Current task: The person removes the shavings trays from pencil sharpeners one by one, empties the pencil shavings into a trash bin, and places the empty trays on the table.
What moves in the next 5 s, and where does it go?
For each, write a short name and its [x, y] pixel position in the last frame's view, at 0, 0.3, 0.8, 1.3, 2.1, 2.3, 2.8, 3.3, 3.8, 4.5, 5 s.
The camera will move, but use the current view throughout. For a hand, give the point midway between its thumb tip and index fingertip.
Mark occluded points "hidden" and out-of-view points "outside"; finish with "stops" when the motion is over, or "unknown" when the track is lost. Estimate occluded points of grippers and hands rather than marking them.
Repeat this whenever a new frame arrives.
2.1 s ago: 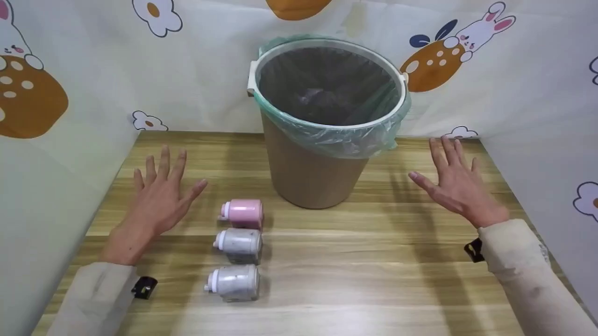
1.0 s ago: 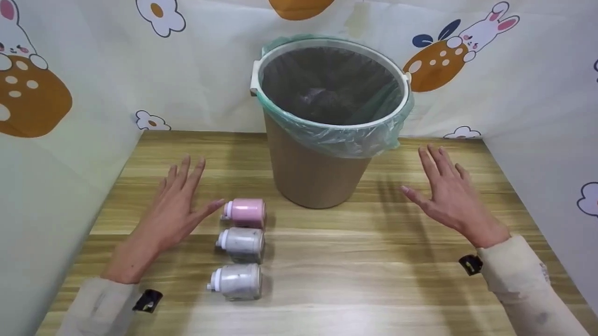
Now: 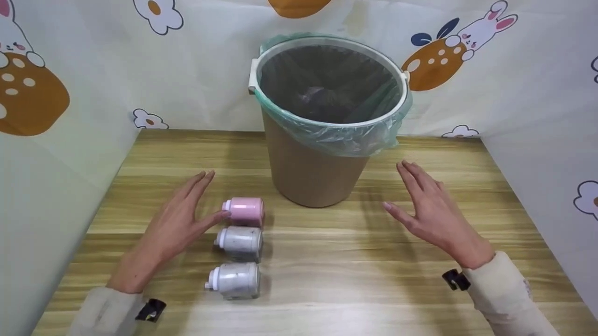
left hand: [218, 194] [221, 201] [225, 205] [228, 208] [234, 210] stops
right hand: [388, 188] [383, 192] [372, 199] unknown

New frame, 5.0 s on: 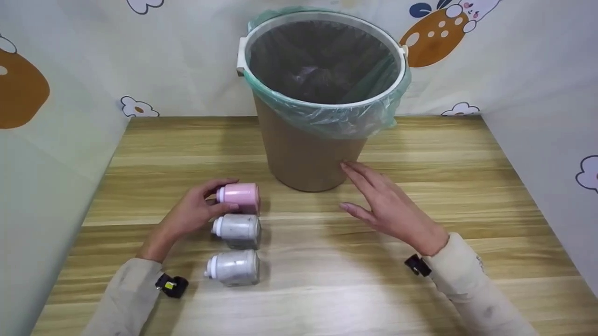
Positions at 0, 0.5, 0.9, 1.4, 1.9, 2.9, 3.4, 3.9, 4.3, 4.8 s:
pink pencil sharpener: [239, 196] [240, 194] [240, 193] [239, 192] [240, 193] [239, 190] [239, 189] [243, 187] [248, 186] [255, 186]
left hand: [234, 197] [234, 195] [234, 195] [233, 195] [233, 195] [231, 191] [231, 190] [235, 187] [239, 185] [246, 186]

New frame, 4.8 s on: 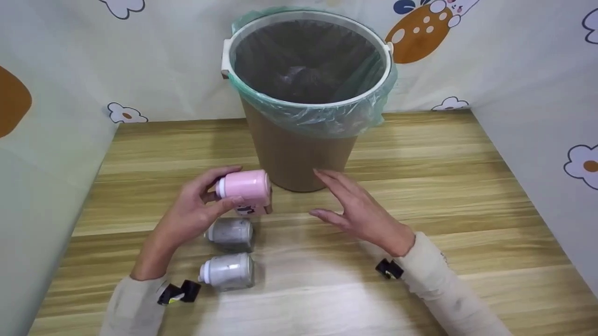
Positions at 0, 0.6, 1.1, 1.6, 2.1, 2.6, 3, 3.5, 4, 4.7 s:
pink pencil sharpener: [246, 189] [254, 188] [258, 188] [263, 190] [268, 191] [268, 192] [269, 192] [270, 192] stops
left hand: [237, 189] [245, 188] [249, 188] [254, 189] [260, 190] [261, 191] [262, 191] [265, 193] stops
right hand: [310, 194] [300, 196] [292, 197] [282, 199] [277, 203] [277, 205] [277, 205] [278, 204] [280, 204] [283, 204]

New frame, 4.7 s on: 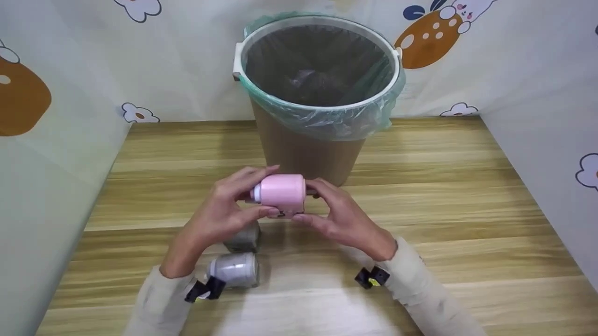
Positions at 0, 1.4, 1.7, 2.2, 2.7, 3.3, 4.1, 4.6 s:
pink pencil sharpener: [280, 192] [259, 190] [252, 190] [244, 189] [237, 189] [231, 190] stops
transparent pink shavings tray: hidden [309, 195] [312, 192] [314, 190] [317, 187] [324, 177] [333, 146] [338, 121]
left hand: [275, 194] [251, 191] [245, 191] [238, 191] [231, 192] [227, 193] stops
right hand: [289, 205] [313, 197] [316, 197] [320, 196] [321, 192] [328, 180] [339, 151] [347, 127]

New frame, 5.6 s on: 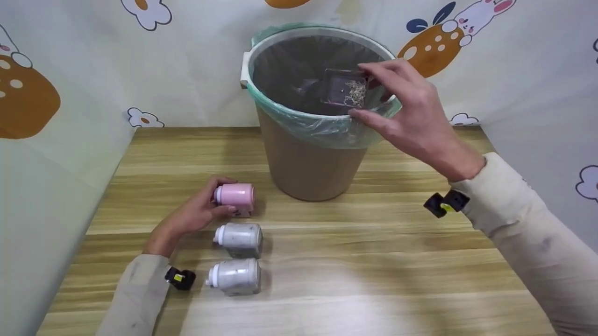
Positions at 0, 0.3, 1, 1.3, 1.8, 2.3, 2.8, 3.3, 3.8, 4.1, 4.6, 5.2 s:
transparent pink shavings tray: [344, 89] [346, 83] [353, 72] [356, 70] [360, 67] [359, 68] [360, 69] [362, 69] [368, 65] [367, 64] [368, 66] [361, 73]
right hand: [354, 94] [351, 86] [350, 78] [348, 76] [347, 76] [347, 80] [349, 81] [350, 78] [353, 74] [354, 73] [358, 69] [363, 71]

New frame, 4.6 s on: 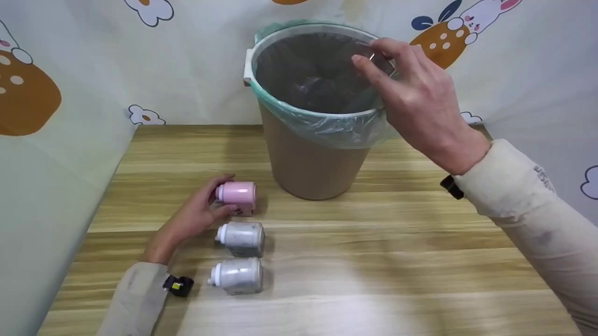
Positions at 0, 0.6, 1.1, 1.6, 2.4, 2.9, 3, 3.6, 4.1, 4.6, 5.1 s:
transparent pink shavings tray: [374, 63] [367, 70] [366, 76] [366, 87] [355, 110] [347, 130] [345, 134] [337, 149] [329, 163] [326, 173] [323, 181]
left hand: [231, 196] [224, 199] [218, 207] [217, 214] [220, 228] [224, 236] [226, 237] [230, 238] stops
right hand: [363, 67] [368, 68] [372, 79] [373, 91] [364, 115] [355, 136] [352, 139] [345, 154] [338, 167] [333, 177] [330, 185]

